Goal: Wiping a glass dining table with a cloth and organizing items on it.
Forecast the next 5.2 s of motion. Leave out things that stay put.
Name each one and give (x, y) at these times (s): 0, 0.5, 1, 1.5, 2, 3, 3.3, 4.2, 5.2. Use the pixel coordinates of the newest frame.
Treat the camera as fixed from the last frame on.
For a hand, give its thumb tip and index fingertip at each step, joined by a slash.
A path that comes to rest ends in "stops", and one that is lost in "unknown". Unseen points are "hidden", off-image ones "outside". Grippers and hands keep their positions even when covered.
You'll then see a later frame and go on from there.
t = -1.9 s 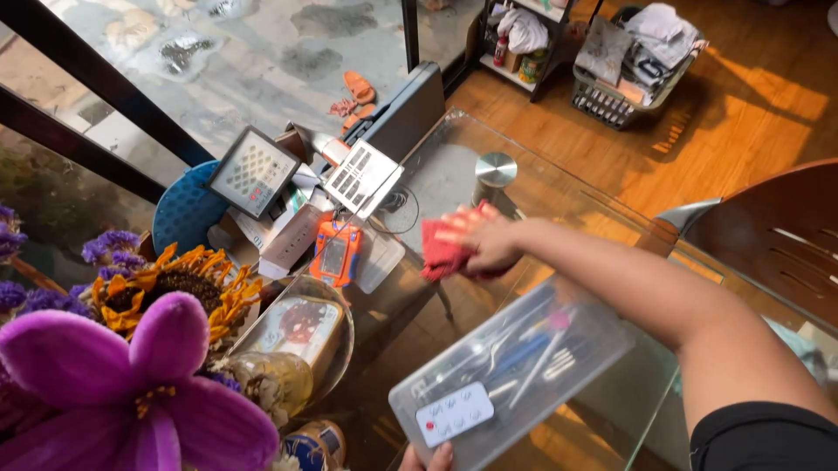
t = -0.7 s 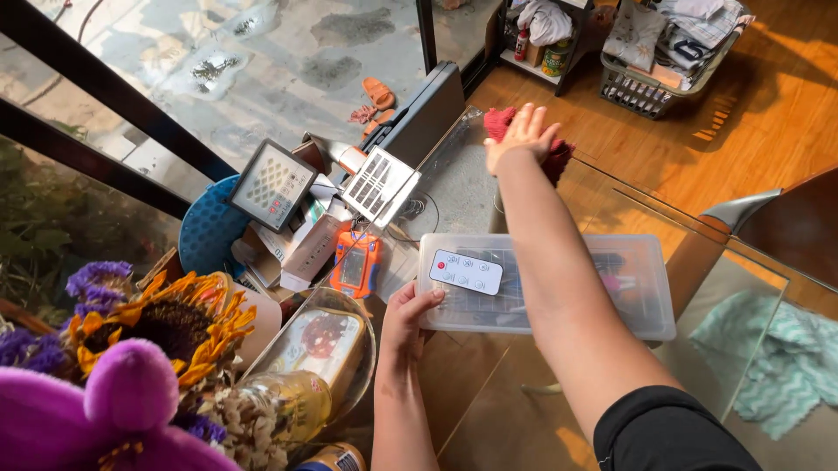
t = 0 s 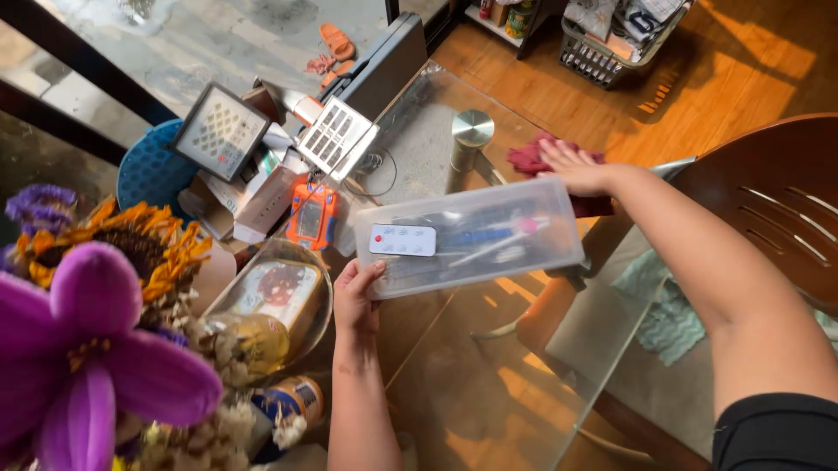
red cleaning cloth: (553, 167) (471, 245) (576, 304) (501, 438) outside outside outside outside outside
clear plastic box with small remote: (467, 238) (401, 187) (373, 208) (373, 208) hidden hidden hidden hidden hidden
left hand: (380, 266)/(381, 260) (341, 241)/(340, 242) (450, 426)/(437, 410) outside outside outside outside outside outside
right hand: (540, 181)/(541, 151) (447, 267)/(459, 228) (545, 321)/(571, 284) (467, 459)/(490, 421) outside outside outside outside outside

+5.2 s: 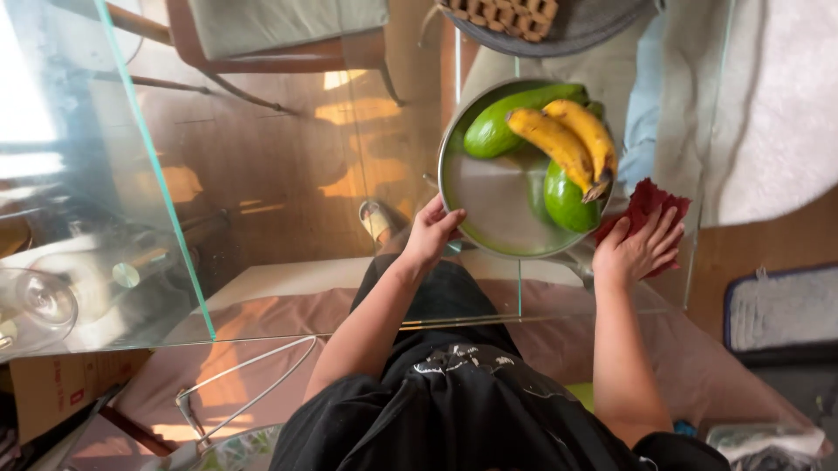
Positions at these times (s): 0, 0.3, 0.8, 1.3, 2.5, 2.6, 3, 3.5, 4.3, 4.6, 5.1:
red cleaning cloth: (648, 225) (576, 179) (287, 147) (158, 101) (517, 115) (465, 198) (638, 161) (668, 247) (708, 104) (729, 14) outside
metal plate of bananas and avocados: (526, 169) (411, 166) (92, 160) outside (79, 120) stops
round gray placemat with trivet, mug and containers: (547, 16) (547, 16) (547, 16) (547, 16) (547, 16) (547, 16) (547, 16) (547, 16) outside outside (473, 40)
left hand: (463, 210)/(467, 191) (372, 227)/(370, 209) (159, 231)/(150, 220) (88, 237)/(78, 230) (425, 73)/(423, 63) (457, 71)/(458, 63) (567, 155)/(566, 154) (525, 100)/(520, 88) (537, 48)/(525, 46) (504, 69)/(499, 76) (443, 160)/(436, 162)
right hand: (623, 220)/(660, 205) (550, 182)/(580, 159) (276, 168)/(266, 123) (152, 121)/(136, 77) (493, 112)/(503, 119) (435, 207)/(446, 171) (617, 173)/(637, 148) (643, 246)/(680, 234) (684, 105)/(725, 77) (702, 17)/outside outside

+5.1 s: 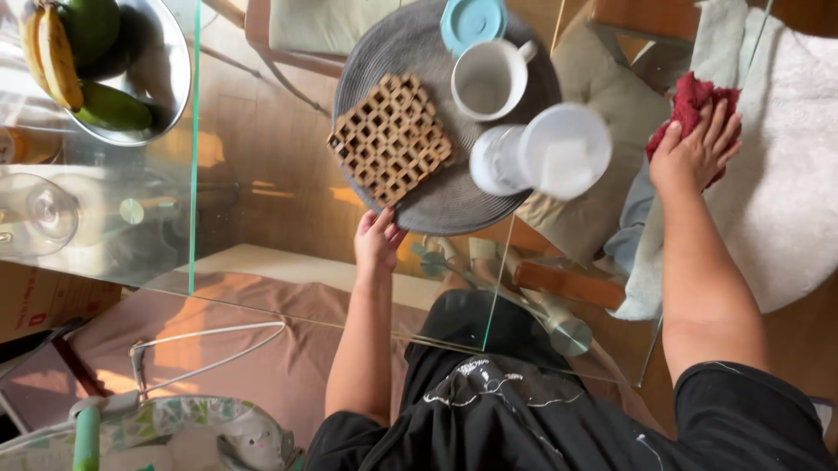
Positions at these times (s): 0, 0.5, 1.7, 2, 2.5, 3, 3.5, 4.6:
red cleaning cloth: (694, 123) (703, 103) (653, 57) outside outside outside outside outside
round gray placemat with trivet, mug and containers: (445, 115) (443, 106) (423, 118) stops
left hand: (386, 210)/(381, 210) (381, 200)/(374, 197) (705, 101)/(670, 76) (728, 102)/(683, 75) (731, 74)/(689, 47) (717, 65)/(677, 40) (703, 63)/(674, 41) outside/(678, 10)
right hand: (672, 126)/(712, 99) (673, 110)/(708, 87) (638, 89)/(643, 46) (626, 9)/outside outside outside outside outside

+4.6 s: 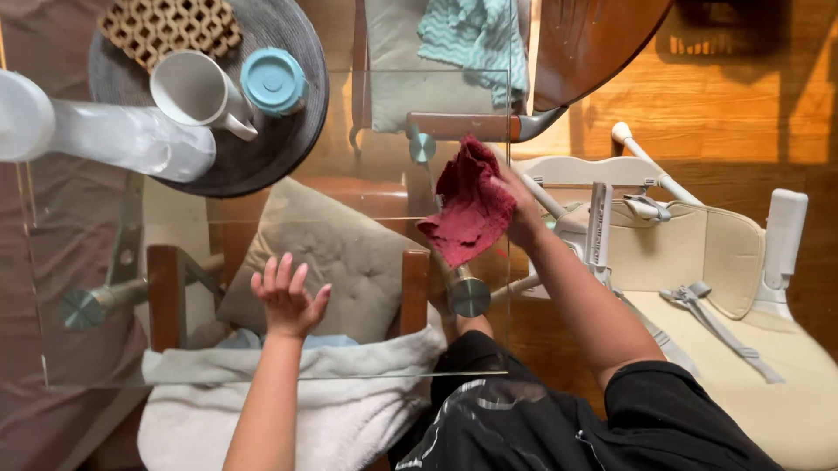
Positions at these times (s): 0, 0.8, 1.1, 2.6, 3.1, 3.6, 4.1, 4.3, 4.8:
red cleaning cloth: (467, 203) (482, 117) (486, 93) (486, 136) (506, 196) outside (483, 11) outside outside
left hand: (329, 286)/(306, 267) (430, 181)/(401, 160) (430, 175)/(403, 155) (436, 175)/(407, 154) (434, 169)/(406, 147) (440, 181)/(412, 157) (441, 179)/(414, 153) (439, 181)/(412, 156) (441, 174)/(413, 149)

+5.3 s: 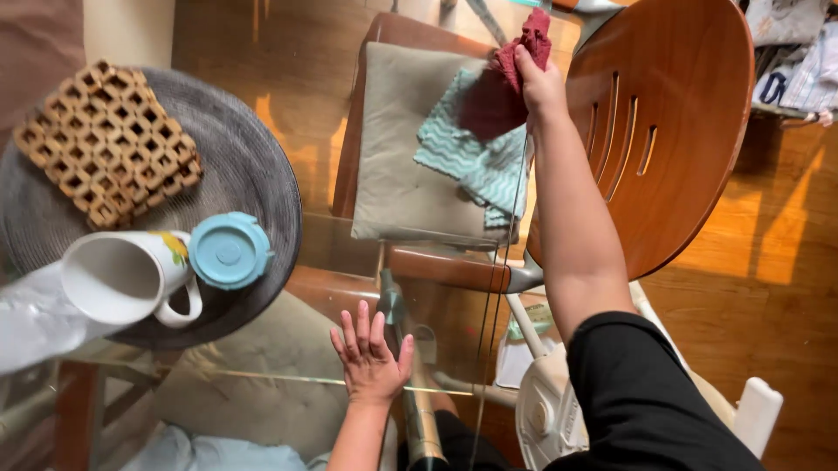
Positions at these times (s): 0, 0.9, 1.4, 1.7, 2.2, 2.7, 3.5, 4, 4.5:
red cleaning cloth: (509, 79) (436, 68) (388, 178) (364, 233) (336, 321) outside (405, 439) (459, 360) outside
left hand: (409, 341)/(380, 317) (412, 343)/(384, 320) (429, 360)/(386, 324) (383, 409)/(337, 374) outside outside outside outside outside
right hand: (519, 57)/(516, 55) (403, 74)/(419, 25) unknown

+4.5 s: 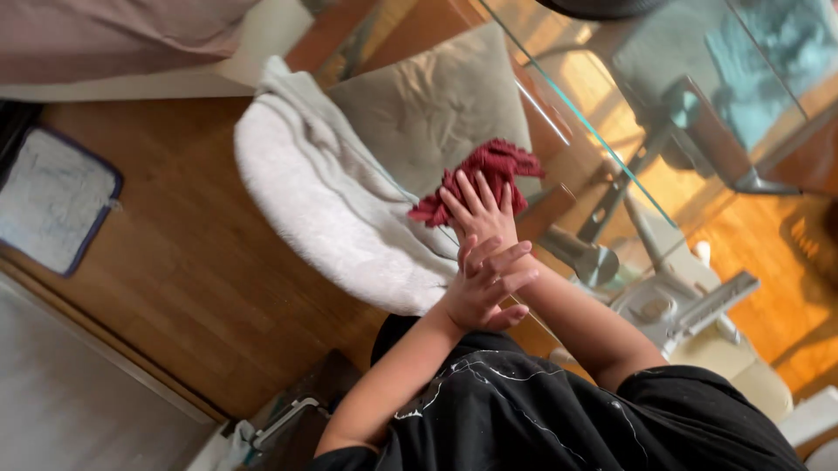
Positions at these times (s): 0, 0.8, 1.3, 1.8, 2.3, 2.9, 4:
red cleaning cloth: (482, 181) (265, 28) (502, 244) (419, 145) (120, 3) outside (32, 464)
gray-brown door: (79, 392) (79, 392) (79, 392) (79, 392) (79, 392) (79, 392) outside
left hand: (528, 306)/(533, 268) (252, 230)/(244, 194) (308, 88)/(285, 34) (267, 145)/(248, 99) (29, 256)/outside outside outside
right hand: (450, 229)/(444, 192) (246, 52)/(228, 12) (469, 268)/(480, 234) (382, 186)/(380, 151) (128, 17)/(114, 7) outside outside

